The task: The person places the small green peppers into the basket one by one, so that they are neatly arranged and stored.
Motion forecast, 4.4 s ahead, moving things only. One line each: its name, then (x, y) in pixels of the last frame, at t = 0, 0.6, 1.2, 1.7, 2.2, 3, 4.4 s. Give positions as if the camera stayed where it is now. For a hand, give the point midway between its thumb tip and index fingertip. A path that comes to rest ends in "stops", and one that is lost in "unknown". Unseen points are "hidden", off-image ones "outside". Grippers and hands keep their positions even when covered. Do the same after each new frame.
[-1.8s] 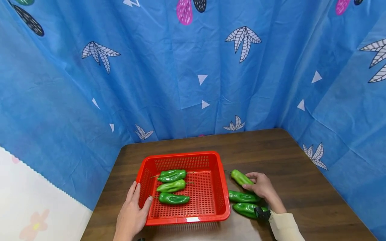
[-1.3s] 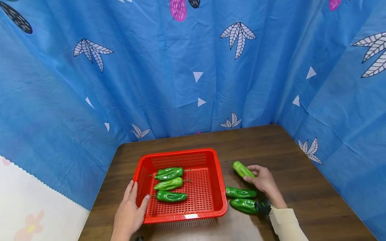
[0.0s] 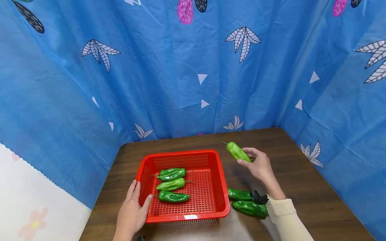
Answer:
light green pepper: (238, 153) (227, 142) (206, 144) (186, 152) (173, 163) (172, 183) (174, 189)
right hand: (242, 156) (229, 146) (207, 148) (188, 156) (175, 167) (174, 186) (176, 192)

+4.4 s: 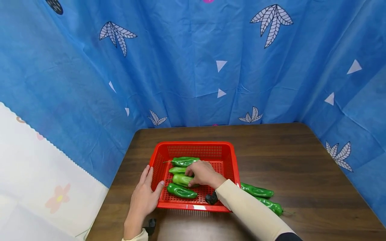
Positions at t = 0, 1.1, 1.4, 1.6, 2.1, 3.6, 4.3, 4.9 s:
right hand: (186, 183) (183, 170) (187, 156) (192, 148) (215, 140) (270, 168) (270, 183) (268, 190)

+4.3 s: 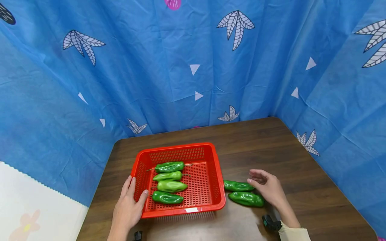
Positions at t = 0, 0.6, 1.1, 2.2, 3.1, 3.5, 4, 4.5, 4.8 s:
grooved dark green pepper: (239, 186) (239, 186) (239, 186) (242, 180) (246, 170) (249, 163) (245, 153) (229, 148) (216, 146)
right hand: (249, 176) (249, 183) (247, 185) (248, 181) (252, 172) (256, 165) (253, 155) (237, 147) (225, 145)

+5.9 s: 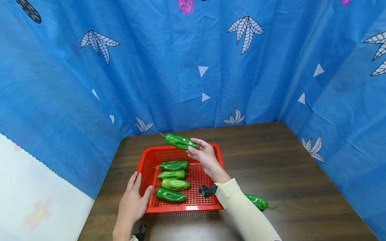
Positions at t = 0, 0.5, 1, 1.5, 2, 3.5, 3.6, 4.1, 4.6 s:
grooved dark green pepper: (180, 142) (171, 150) (170, 160) (172, 165) (173, 170) stops
right hand: (189, 144) (179, 150) (177, 157) (179, 163) (179, 167) (178, 171) (178, 171) (179, 169) (178, 159)

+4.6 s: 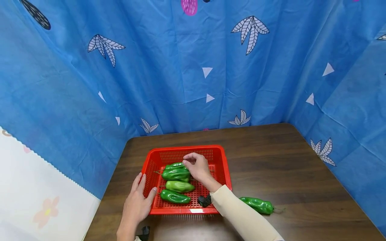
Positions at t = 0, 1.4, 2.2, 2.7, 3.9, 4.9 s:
right hand: (182, 161) (235, 146) (260, 178) (264, 194) (260, 205) (259, 204)

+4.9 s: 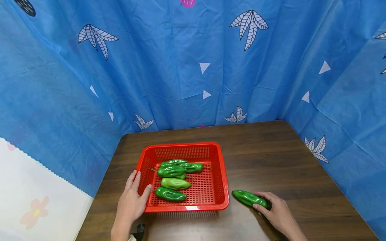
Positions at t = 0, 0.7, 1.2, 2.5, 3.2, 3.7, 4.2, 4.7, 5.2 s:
smooth dark green pepper: (250, 199) (251, 198) (251, 198) (253, 186) (249, 177) (242, 173) (232, 167) (223, 163) (214, 160)
right hand: (254, 201) (254, 201) (254, 200) (259, 190) (254, 180) (246, 176) (237, 170) (227, 166) (218, 163)

